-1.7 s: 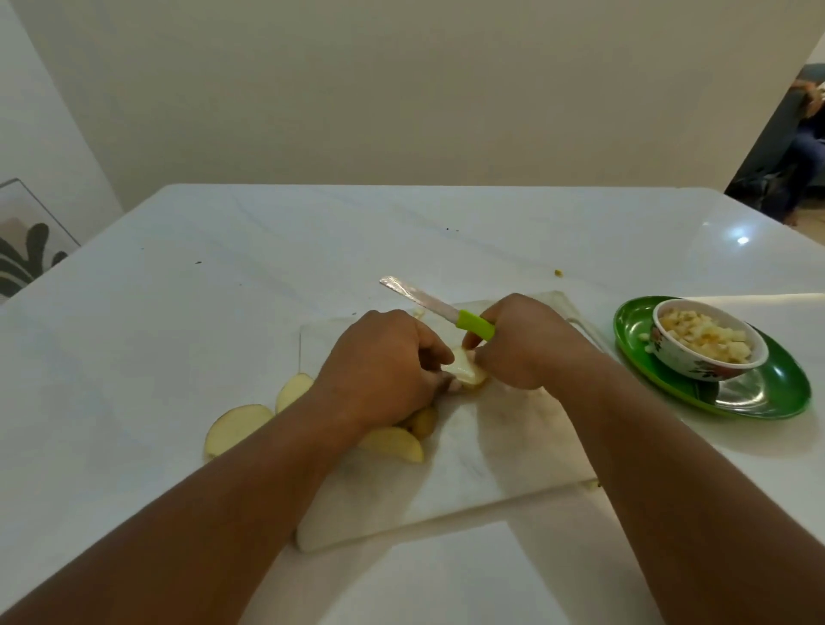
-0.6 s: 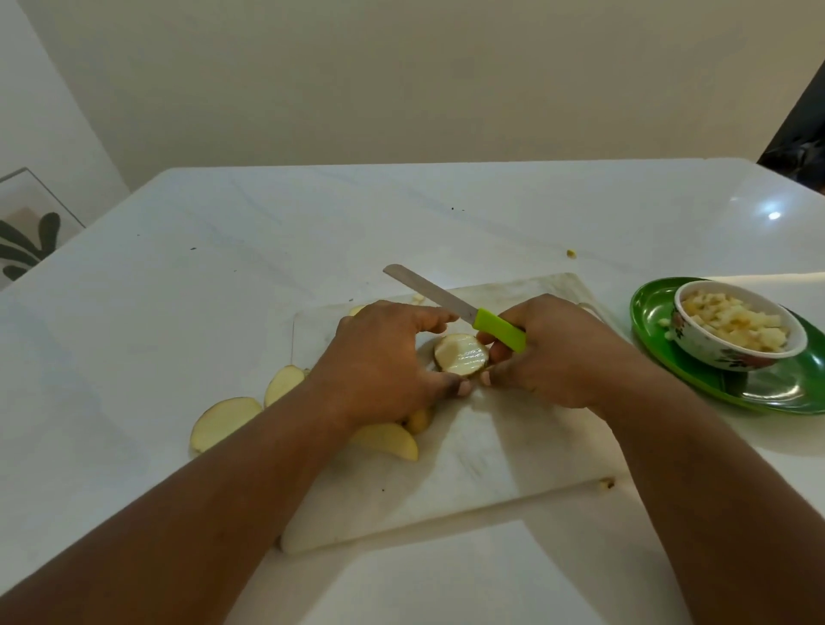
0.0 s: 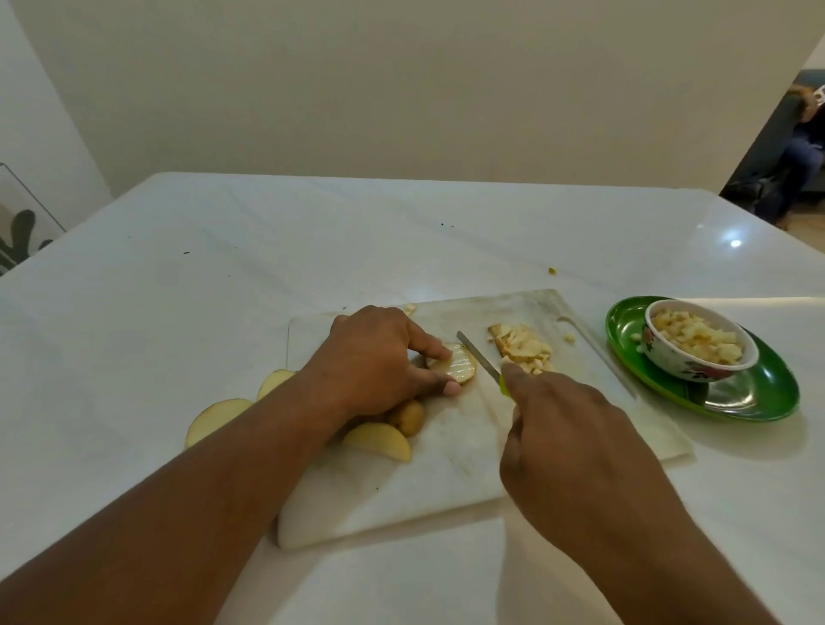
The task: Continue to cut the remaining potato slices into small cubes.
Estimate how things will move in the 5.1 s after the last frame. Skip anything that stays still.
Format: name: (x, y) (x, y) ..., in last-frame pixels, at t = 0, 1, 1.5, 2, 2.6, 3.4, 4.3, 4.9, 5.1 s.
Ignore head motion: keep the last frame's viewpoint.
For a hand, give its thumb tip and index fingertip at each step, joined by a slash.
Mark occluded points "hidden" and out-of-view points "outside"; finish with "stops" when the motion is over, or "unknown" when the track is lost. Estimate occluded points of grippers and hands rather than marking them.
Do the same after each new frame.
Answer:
green-handled knife: (492, 371) (480, 374) (473, 376) (495, 389) (462, 366) (493, 441) (464, 390) (485, 422) (470, 408)
round potato slice: (454, 365) (461, 365) (463, 366) (457, 365) (451, 365) (458, 365) (463, 368) (477, 379) (474, 379)
left hand: (465, 378)/(450, 346) (468, 376)/(446, 348) (466, 367)/(447, 351) (442, 368)/(446, 352) (441, 361)/(440, 354) (440, 364)/(440, 356) (435, 363)/(437, 350) (446, 371)/(448, 356) (451, 373)/(448, 341)

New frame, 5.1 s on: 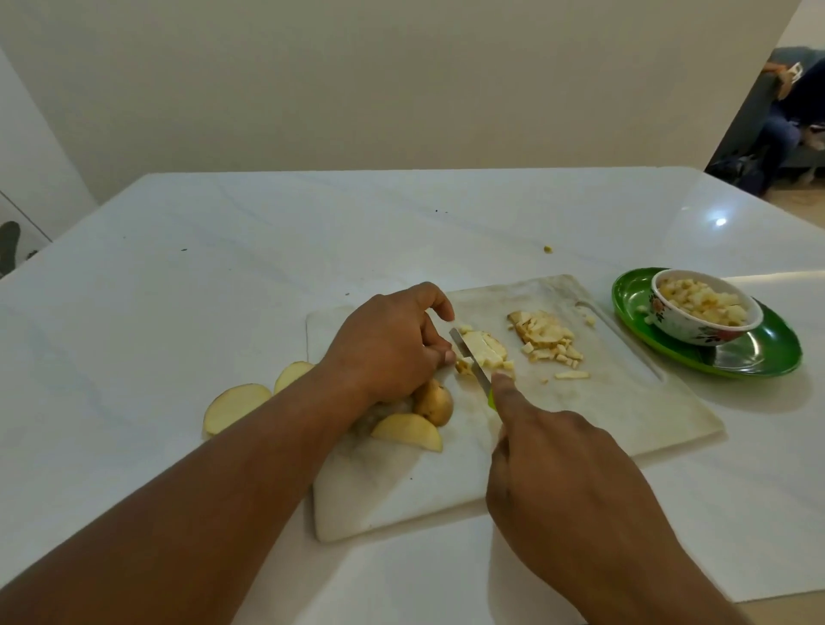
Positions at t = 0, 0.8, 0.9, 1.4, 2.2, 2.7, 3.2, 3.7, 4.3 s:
green-handled knife: (481, 376) (506, 390) (506, 383) (509, 367) (508, 385) (512, 361) (507, 364) (514, 373) (530, 370)
round potato slice: (482, 350) (497, 354) (497, 354) (488, 360) (503, 345) (515, 333) hidden hidden hidden
round potato slice: hidden hidden hidden hidden (398, 386) (398, 386) (396, 376) (467, 335) (480, 352)
left hand: (458, 348)/(453, 317) (479, 351)/(464, 318) (484, 350)/(470, 334) (457, 340)/(478, 339) (433, 335)/(441, 313) (390, 279)/(413, 274) (396, 405)/(407, 352) (456, 345)/(441, 334) (483, 340)/(489, 318)
right hand: (507, 432)/(495, 338) (533, 430)/(520, 343) (531, 421)/(518, 336) (532, 395)/(522, 319) (536, 428)/(523, 337) (542, 397)/(525, 320) (534, 393)/(519, 323) (543, 404)/(527, 326) (560, 398)/(541, 325)

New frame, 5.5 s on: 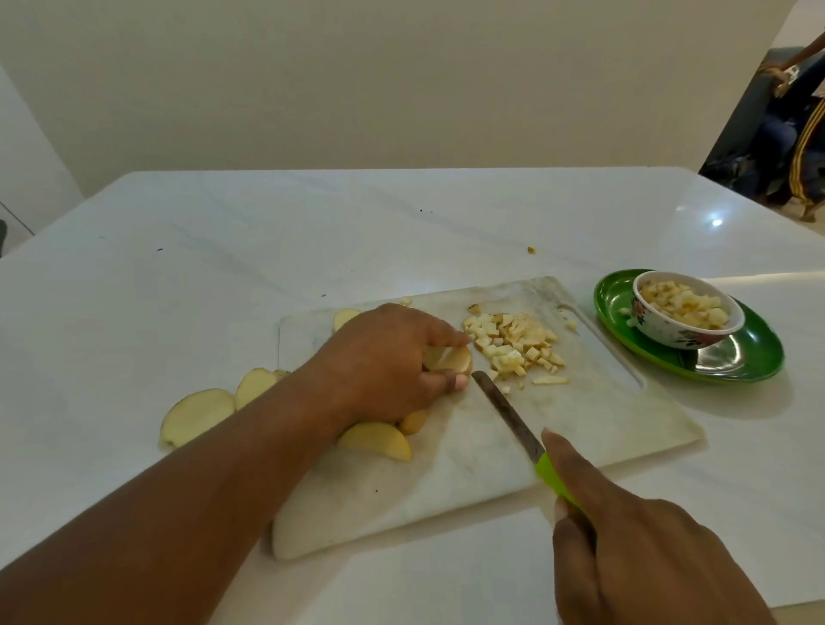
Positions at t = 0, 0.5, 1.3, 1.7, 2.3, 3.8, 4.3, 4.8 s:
green-handled knife: (528, 442) (504, 373) (472, 361) (478, 377) (487, 403) (490, 407) (485, 427) (448, 372)
left hand: (469, 375)/(472, 332) (456, 377)/(452, 277) (456, 376)/(440, 260) (456, 379)/(443, 275) (459, 372)/(433, 251) (444, 364)/(430, 246) (445, 363)/(430, 243) (433, 360)/(436, 247)
right hand: (547, 483)/(538, 390) (534, 409)/(520, 332) (504, 406)/(482, 313) unknown

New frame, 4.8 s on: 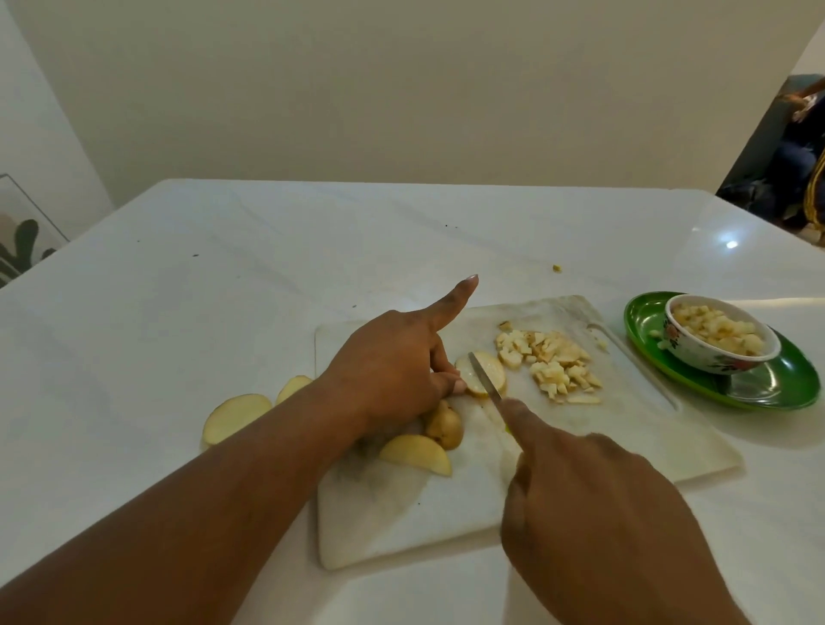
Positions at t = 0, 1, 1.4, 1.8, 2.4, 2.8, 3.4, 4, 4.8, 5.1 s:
green-handled knife: (491, 388) (517, 422) (477, 386) (512, 454) (488, 328) (451, 326) (458, 311) (521, 374) (494, 371) (521, 416)
round potato slice: (481, 374) (483, 374) (484, 374) (484, 375) (486, 372) (461, 360) (465, 355) (467, 356) (478, 360) (476, 358)
left hand: (467, 375)/(475, 264) (465, 378)/(474, 262) (468, 379)/(473, 263) (469, 378)/(481, 286) (449, 379)/(497, 343) (455, 378)/(455, 344) (438, 362)/(449, 335) (470, 362)/(462, 327) (469, 357)/(457, 350) (468, 355)/(457, 347)
right hand: (517, 469)/(505, 392) (527, 489)/(515, 378) (503, 456)/(494, 358) (520, 531)/(521, 408) (463, 381)/(508, 382) (462, 379)/(493, 373) (509, 357)/(492, 358) (556, 398)/(525, 360) (524, 421)/(506, 342) (552, 471)/(537, 379)

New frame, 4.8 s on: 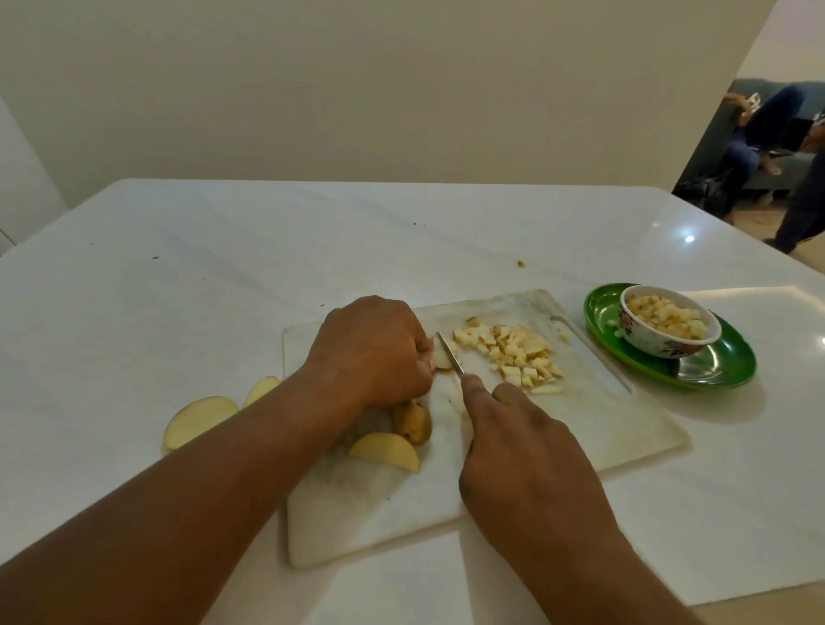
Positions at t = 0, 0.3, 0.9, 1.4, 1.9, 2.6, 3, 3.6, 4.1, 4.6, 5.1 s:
green-handled knife: (455, 363) (480, 405) (455, 381) (429, 343) (466, 378) (447, 393) (429, 358) (437, 389) (421, 365) (468, 370) (461, 349)
left hand: (434, 351)/(424, 346) (433, 349)/(424, 342) (438, 352)/(421, 339) (414, 350)/(417, 341) (415, 350)/(420, 339) (426, 349)/(421, 287) (417, 348)/(423, 305) (419, 347)/(419, 315) (375, 301)/(399, 281) (374, 308)/(396, 284) (340, 280)/(371, 268)
right hand: (484, 410)/(466, 335) (509, 455)/(494, 368) (484, 432)/(467, 349) (455, 383)/(438, 324) (488, 419)/(471, 338) (469, 447)/(458, 359) (453, 412)/(441, 335) (469, 444)/(451, 356) (447, 421)/(434, 338) (496, 419)/(481, 340) (484, 383)/(471, 334)

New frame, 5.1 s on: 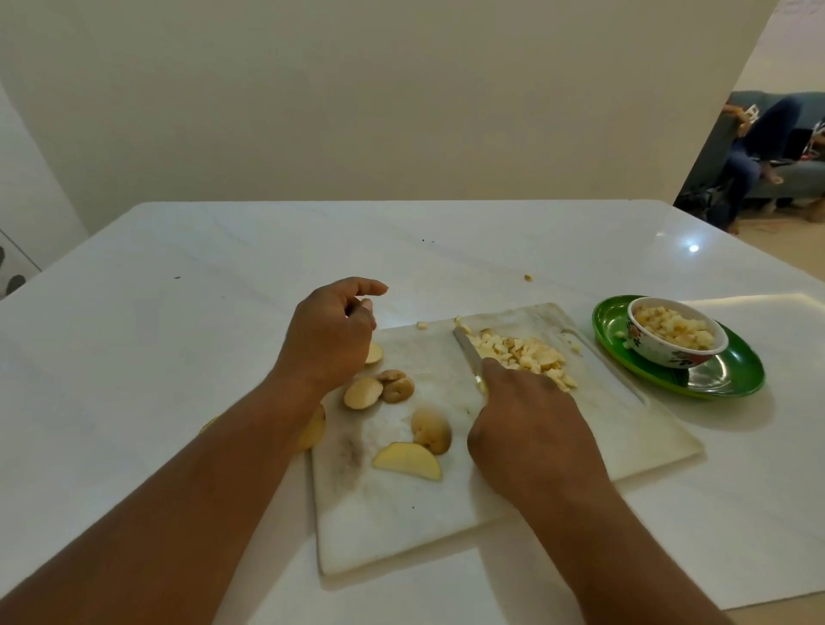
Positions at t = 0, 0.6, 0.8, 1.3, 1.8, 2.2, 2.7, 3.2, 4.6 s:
green-handled knife: (474, 362) (505, 386) (468, 349) (452, 367) (497, 396) (521, 388) (484, 395) (469, 387) (481, 423)
small potato slice: (371, 352) (371, 352) (361, 350) (402, 324) (442, 359) (451, 372) stops
left hand: (357, 297)/(386, 285) (354, 307)/(357, 306) (372, 362)/(368, 335) (405, 323)/(396, 327) (449, 372)/(429, 365) (450, 379)/(452, 350) (452, 372)/(439, 359) (440, 369)/(441, 363) (439, 376)/(444, 289)
right hand: (498, 394)/(483, 347) (529, 417)/(512, 349) (495, 372)/(470, 316) (478, 396)/(452, 340) (522, 429)/(510, 355) (544, 418)/(525, 347) (513, 447)/(493, 360) (501, 444)/(480, 359) (503, 473)/(490, 380)

